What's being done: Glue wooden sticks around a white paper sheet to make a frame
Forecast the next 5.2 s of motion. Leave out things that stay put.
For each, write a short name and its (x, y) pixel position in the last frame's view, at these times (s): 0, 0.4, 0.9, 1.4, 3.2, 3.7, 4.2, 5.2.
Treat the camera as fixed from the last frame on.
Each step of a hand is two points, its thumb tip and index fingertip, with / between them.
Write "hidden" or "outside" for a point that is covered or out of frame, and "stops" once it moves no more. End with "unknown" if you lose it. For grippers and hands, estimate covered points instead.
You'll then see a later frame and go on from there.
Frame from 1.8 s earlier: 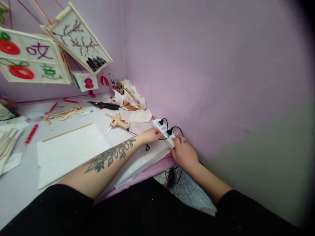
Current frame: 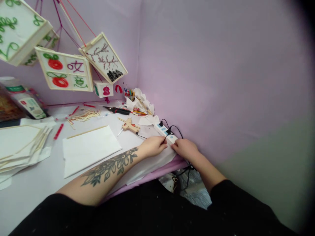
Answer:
white power strip: (166, 134) (166, 134) (167, 135) (169, 140) hidden hidden hidden (168, 138)
left hand: (167, 145)/(166, 145) (162, 152)/(162, 150) (160, 153)/(159, 153) (156, 154)/(157, 152) (158, 179)/(158, 179) (160, 178)/(161, 176) (156, 153)/(160, 152) (154, 156)/(155, 146)
right hand: (173, 145)/(176, 148) (176, 146)/(179, 148) (177, 147)/(180, 147) (182, 153)/(184, 154) unknown

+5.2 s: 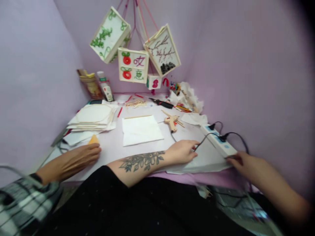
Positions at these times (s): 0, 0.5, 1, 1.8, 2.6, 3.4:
white power strip: (218, 142) (214, 136) (215, 135) (217, 133) (215, 130) (215, 129)
black power cord: (242, 138) (242, 138) (242, 138) (242, 147) (280, 149) (277, 141)
left hand: (196, 155)/(199, 145) (189, 152)/(195, 141) (189, 153)/(193, 152) (221, 167)/(221, 166) (220, 160)/(224, 152) (222, 159)/(228, 151)
right hand: (228, 157)/(232, 160) (222, 149)/(224, 155) (222, 149)/(226, 152) (242, 178)/(244, 179) (303, 177)/(289, 167) (299, 168)/(288, 159)

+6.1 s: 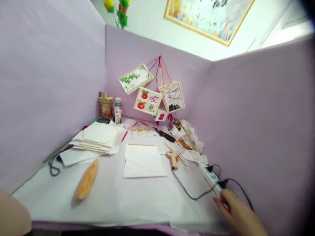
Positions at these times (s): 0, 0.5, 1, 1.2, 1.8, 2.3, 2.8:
white power strip: (213, 180) (221, 184) (223, 184) (220, 183) (221, 181) (226, 186) (226, 186)
right hand: (216, 196)/(224, 204) (217, 201)/(222, 209) (229, 203)/(233, 215) (228, 199)/(231, 214) (223, 193)/(216, 187) (277, 210)/(260, 205) (158, 154)/(157, 154)

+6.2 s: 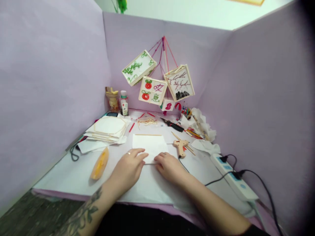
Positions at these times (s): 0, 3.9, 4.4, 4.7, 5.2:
right hand: (158, 164)/(155, 162) (158, 165)/(156, 166) (158, 165)/(156, 165) (158, 165)/(156, 166) (190, 136)/(191, 144)

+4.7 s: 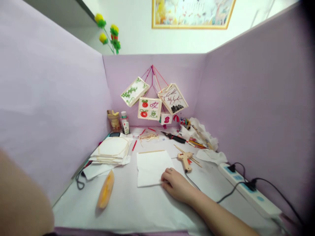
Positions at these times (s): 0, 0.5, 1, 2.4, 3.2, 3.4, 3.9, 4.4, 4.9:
right hand: (165, 184)/(163, 185) (192, 149)/(194, 156) (183, 164)/(187, 157) (170, 181)/(167, 183) (169, 184)/(166, 186) (168, 184)/(166, 187) (168, 184)/(166, 187) (164, 186)/(159, 187) (189, 159)/(193, 156)

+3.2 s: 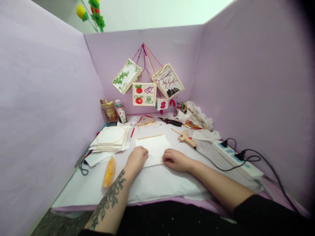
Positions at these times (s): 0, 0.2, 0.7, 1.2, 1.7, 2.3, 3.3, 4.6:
beige hot glue gun: (186, 138) (186, 138) (186, 138) (186, 138) (185, 137) (182, 134) (164, 155) (168, 155)
left hand: (146, 154)/(148, 154) (146, 156)/(147, 156) (155, 161)/(147, 154) (155, 160)/(147, 154) (154, 160)/(147, 155) (150, 157)/(147, 155) (151, 167)/(147, 155) (151, 167)/(147, 155)
right hand: (166, 163)/(164, 165) (166, 163)/(164, 165) (166, 163)/(164, 165) (162, 164)/(158, 166) (185, 140)/(188, 137) (181, 140)/(179, 136) (166, 160)/(169, 162) (170, 160)/(174, 162)

